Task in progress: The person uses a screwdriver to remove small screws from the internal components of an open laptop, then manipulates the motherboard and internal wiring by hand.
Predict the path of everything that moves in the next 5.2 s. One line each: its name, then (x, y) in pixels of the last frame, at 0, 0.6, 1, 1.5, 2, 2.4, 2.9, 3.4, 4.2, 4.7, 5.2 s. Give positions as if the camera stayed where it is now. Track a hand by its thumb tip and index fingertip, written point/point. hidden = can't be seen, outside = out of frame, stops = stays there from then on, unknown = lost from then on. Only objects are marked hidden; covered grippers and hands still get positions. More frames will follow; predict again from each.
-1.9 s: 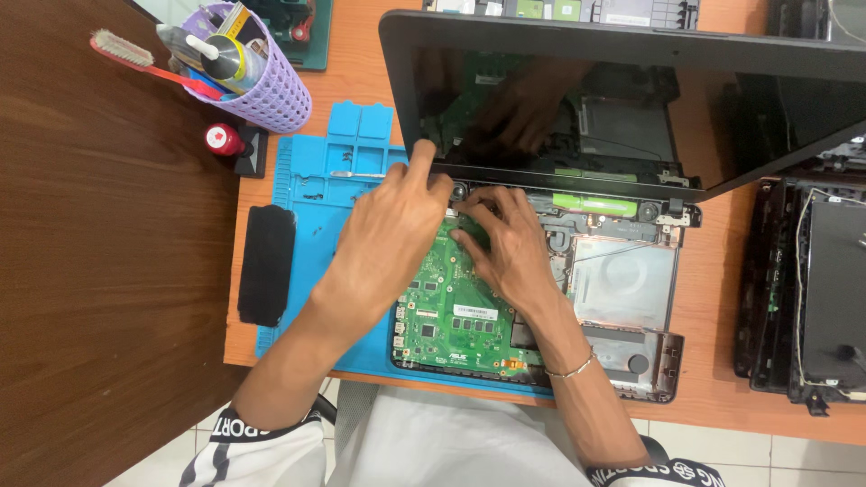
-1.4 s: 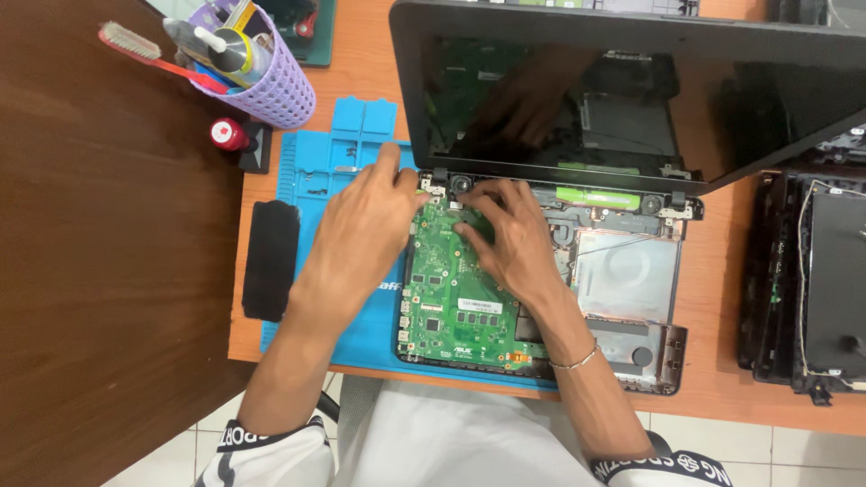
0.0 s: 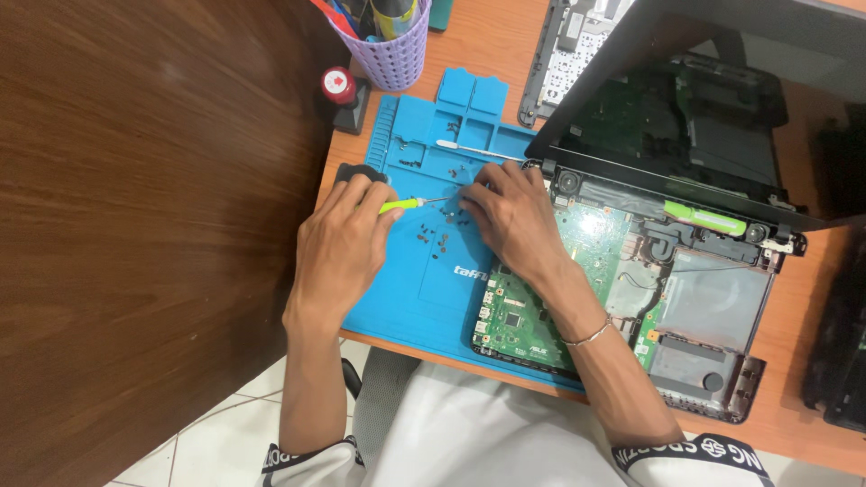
lime-green precision screwdriver: (403, 204) (407, 215) (425, 218) (476, 229) (505, 227) (533, 197) (563, 191) hidden hidden (538, 191) (440, 214)
left hand: (401, 212)/(389, 202) (404, 217)/(388, 223) (421, 221)/(406, 225) (465, 233)/(452, 232) (496, 235)/(493, 221) (530, 204)/(513, 198) (557, 195)/(545, 189) (554, 195)/(578, 179) (572, 191)/(563, 179) (541, 201)/(529, 189) (439, 223)/(430, 213)
right hand: (465, 208)/(464, 195) (493, 215)/(481, 194) (507, 231)/(507, 205) (519, 242)/(524, 220) (544, 241)/(546, 222) (567, 231)/(583, 200) (575, 233)/(586, 211) (579, 233)/(588, 210) (581, 232)/(589, 210) (571, 230)/(579, 207) (495, 234)/(495, 209)

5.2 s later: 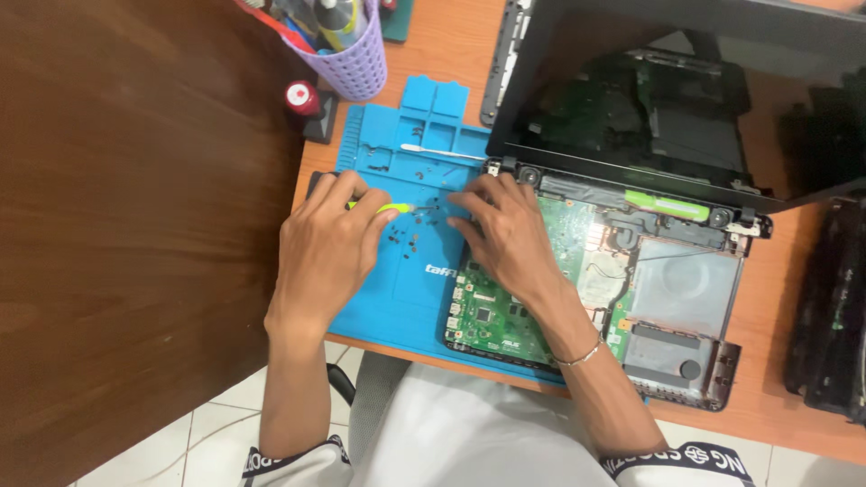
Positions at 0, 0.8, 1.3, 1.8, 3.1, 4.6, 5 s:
lime-green precision screwdriver: (394, 207) (357, 221) (351, 238) (369, 238) (491, 189) hidden hidden
left hand: (393, 216)/(384, 207) (355, 229)/(348, 223) (352, 243)/(344, 241) (368, 245)/(359, 241) (490, 195)/(472, 188) (513, 186)/(523, 177) (499, 190)/(518, 175)
right hand: (456, 226)/(453, 201) (432, 218)/(430, 203) (434, 218)/(425, 201) (434, 244)/(431, 224) (530, 222)/(539, 190) (538, 219)/(547, 191) (540, 218)/(549, 190)

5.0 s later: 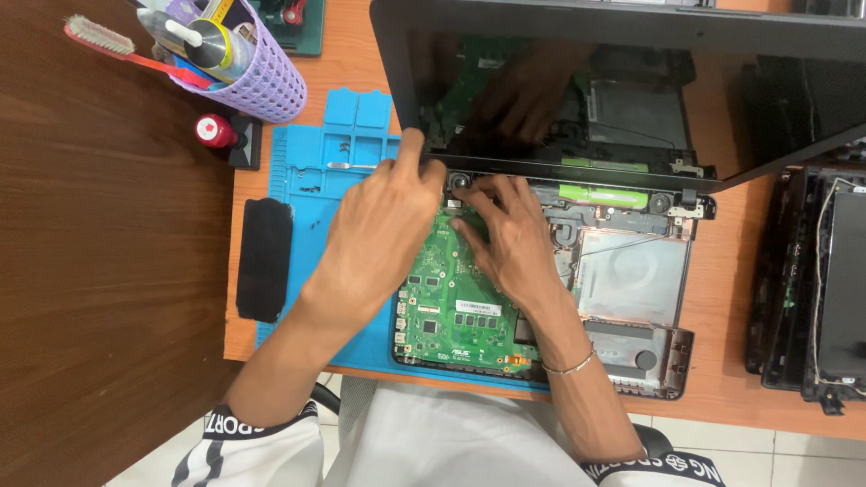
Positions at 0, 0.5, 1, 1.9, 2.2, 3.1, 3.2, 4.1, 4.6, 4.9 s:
lime-green precision screwdriver: hidden hidden (403, 199) (273, 260) (265, 264) (264, 277) (267, 275) (301, 272) (340, 247) (392, 213)
left hand: (403, 205)/(417, 187) (400, 208)/(417, 182) (405, 205)/(388, 199) (274, 264)/(267, 259) (264, 269)/(258, 262) (255, 281)/(253, 281) (256, 281)/(253, 281) (291, 278)/(284, 277) (338, 254)/(324, 250) (388, 218)/(369, 214)
right hand: (456, 224)/(459, 195) (457, 224)/(460, 194) (450, 229)/(455, 199) (347, 253)/(344, 241) (333, 257)/(332, 244) (342, 257)/(326, 245) (341, 263)/(325, 250) (369, 264)/(368, 254) (419, 250)/(418, 225) (454, 231)/(456, 201)

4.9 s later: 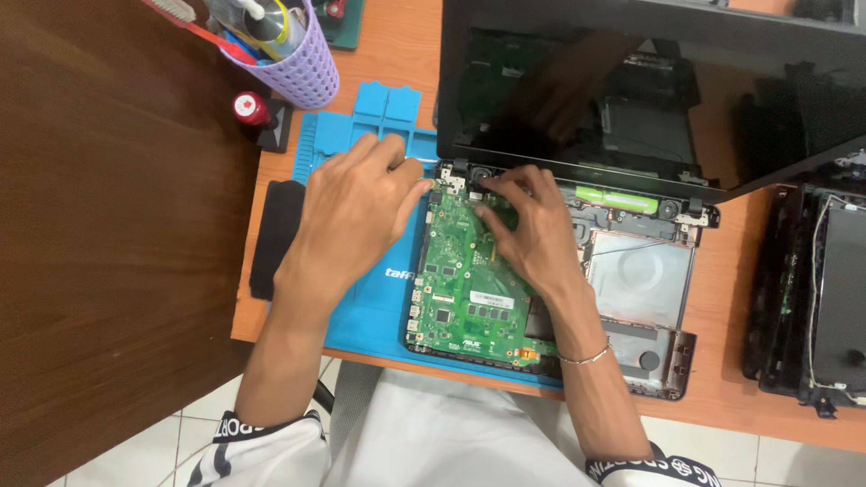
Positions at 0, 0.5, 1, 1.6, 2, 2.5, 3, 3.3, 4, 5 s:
lime-green precision screwdriver: (430, 184) (448, 173) (446, 171) (444, 169) (442, 167) (421, 173) (371, 206) (330, 223) (312, 260) (311, 256)
left hand: (425, 188)/(408, 183) (441, 176)/(429, 170) (450, 174)/(438, 170) (458, 183)/(440, 167) (432, 187)/(443, 174) (447, 184)/(428, 174) (374, 210)/(361, 201) (330, 229)/(319, 225) (302, 262)/(297, 268) (296, 256)/(295, 262)
right hand: (481, 212)/(486, 183) (484, 214)/(490, 184) (483, 214)/(489, 183) (484, 215)/(490, 183) (485, 217)/(492, 184) (480, 219)/(485, 182) (425, 226)/(421, 200) (392, 233)/(390, 221) (380, 242)/(369, 230) (374, 256)/(369, 244)

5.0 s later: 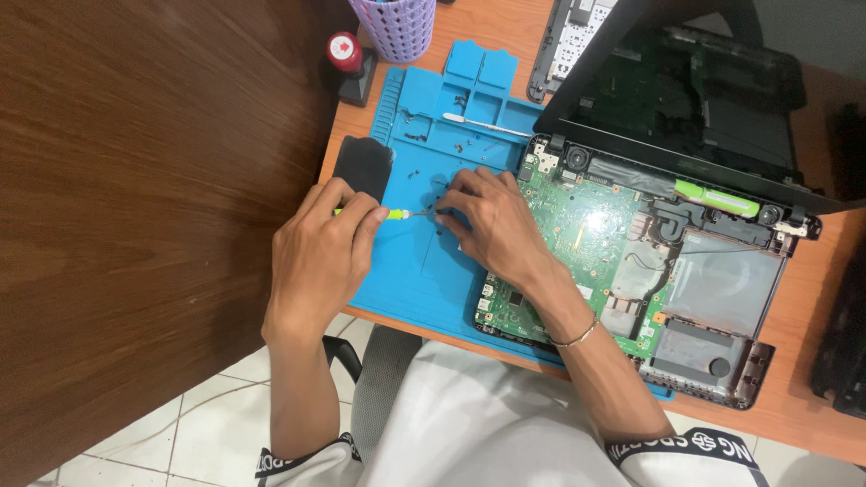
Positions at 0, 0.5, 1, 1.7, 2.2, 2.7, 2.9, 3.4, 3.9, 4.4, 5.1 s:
lime-green precision screwdriver: (392, 214) (389, 213) (391, 211) (427, 207) (467, 205) (518, 195) (540, 188) (581, 162) hidden hidden hidden
left hand: (379, 211)/(373, 218) (376, 210)/(369, 219) (378, 210)/(372, 217) (420, 206)/(408, 207) (457, 208)/(448, 203) (514, 198)/(503, 191) (541, 194)/(525, 185) (576, 162)/(559, 150) (579, 158)/(569, 144) (581, 161)/(563, 147) (570, 160)/(572, 159)
right hand: (445, 225)/(443, 211) (444, 226)/(438, 213) (438, 226)/(435, 212) (471, 222)/(480, 210) (502, 222)/(517, 209) (541, 218)/(555, 204) (554, 215)/(575, 193) (575, 205)/(590, 180) (579, 202)/(592, 182) (579, 200)/(597, 183) (590, 198)/(597, 185)

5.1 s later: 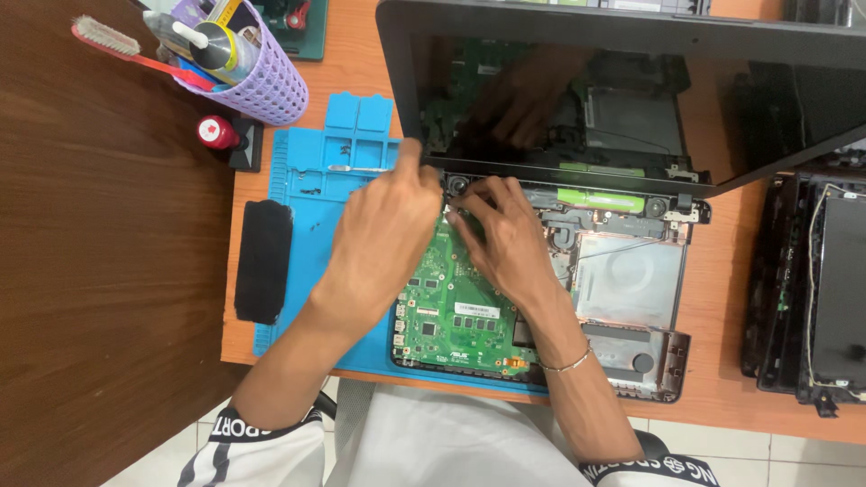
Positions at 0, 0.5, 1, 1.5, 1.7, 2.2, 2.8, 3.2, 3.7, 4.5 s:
lime-green precision screwdriver: hidden hidden hidden hidden hidden (381, 191) (330, 238) (276, 255) (252, 262) (267, 255)
left hand: (414, 194)/(413, 193) (405, 203)/(415, 183) (426, 194)/(406, 190) (409, 213)/(423, 191) (411, 191)/(406, 185) (401, 200)/(388, 192) (338, 244)/(319, 237) (283, 261)/(263, 257) (254, 266)/(236, 270) (267, 260)/(251, 270)
right hand: (456, 218)/(459, 205) (456, 217)/(461, 204) (455, 218)/(460, 205) (454, 220)/(458, 203) (454, 219)/(459, 204) (451, 219)/(454, 203) (384, 242)/(386, 225) (353, 252)/(353, 239) (355, 254)/(342, 244) (364, 249)/(347, 231)

